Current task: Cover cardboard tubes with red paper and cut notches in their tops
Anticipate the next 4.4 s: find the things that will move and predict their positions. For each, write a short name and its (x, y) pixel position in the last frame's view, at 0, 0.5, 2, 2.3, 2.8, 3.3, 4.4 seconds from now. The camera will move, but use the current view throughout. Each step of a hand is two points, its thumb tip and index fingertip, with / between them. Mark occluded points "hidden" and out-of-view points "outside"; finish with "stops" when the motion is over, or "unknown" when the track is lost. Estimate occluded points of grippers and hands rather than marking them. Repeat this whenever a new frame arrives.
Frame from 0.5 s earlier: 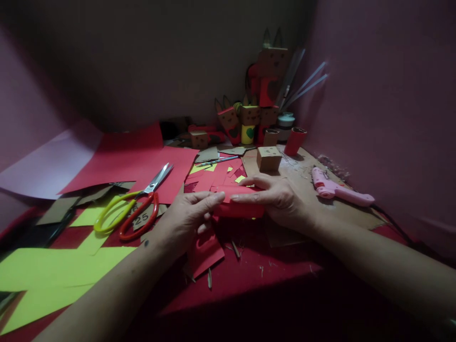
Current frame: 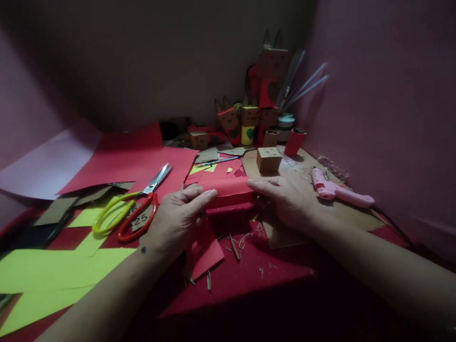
red paper-covered cardboard tube: (229, 195) (235, 195) (232, 204) (231, 207) (237, 191) (240, 187) (247, 171)
left hand: (222, 193)/(215, 207) (236, 200)/(235, 196) (212, 199)/(224, 191) (210, 199)/(220, 190) (229, 195)/(226, 203) (246, 193)/(240, 185) (254, 177)/(242, 170)
right hand: (249, 183)/(254, 199) (237, 199)/(229, 191) (242, 209)/(228, 194) (242, 212)/(227, 198) (244, 201)/(232, 189) (245, 197)/(237, 186) (252, 178)/(248, 168)

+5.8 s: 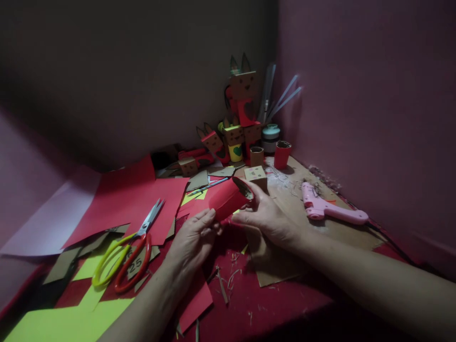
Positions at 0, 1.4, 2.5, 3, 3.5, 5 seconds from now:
red paper-covered cardboard tube: (230, 199) (240, 215) (239, 220) (237, 231) (236, 224) (236, 227)
scissors with red and yellow handles: (133, 243) (133, 243) (137, 244) (116, 247) hidden hidden
left hand: (220, 211)/(218, 217) (213, 211)/(212, 215) (143, 246)/(139, 239) (130, 261)/(118, 238) unknown
right hand: (231, 217)/(236, 186) (229, 232)/(233, 220) (231, 242)/(232, 223) (234, 263)/(229, 235) (226, 252)/(223, 219) (234, 259)/(222, 225)

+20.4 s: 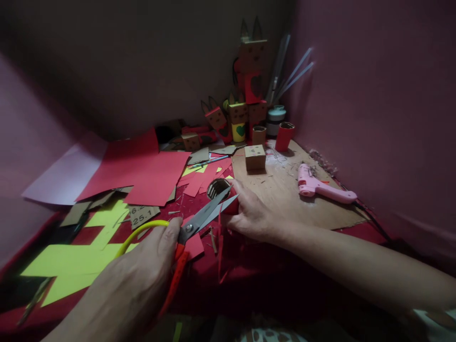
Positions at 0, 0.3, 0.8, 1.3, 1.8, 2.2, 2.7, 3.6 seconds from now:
red paper-covered cardboard tube: (224, 198) (223, 198) (223, 197) (228, 195) (228, 196) (225, 200) (223, 198) (234, 195)
scissors with red and yellow handles: (181, 237) (181, 237) (183, 238) (162, 195) (179, 167) (185, 175) (177, 177) (190, 186)
left hand: (164, 249)/(184, 228) (159, 247)/(175, 229) (162, 255)/(180, 243) (170, 206)/(175, 186) (204, 180)/(199, 160) (207, 190)/(203, 164) (199, 186)/(196, 163) (200, 194)/(207, 179)
right hand: (221, 217)/(217, 197) (219, 217)/(216, 197) (216, 216)/(216, 195) (218, 210)/(218, 182) (227, 204)/(215, 182) (222, 205)/(207, 185) (216, 203)/(216, 169) (229, 199)/(224, 164)

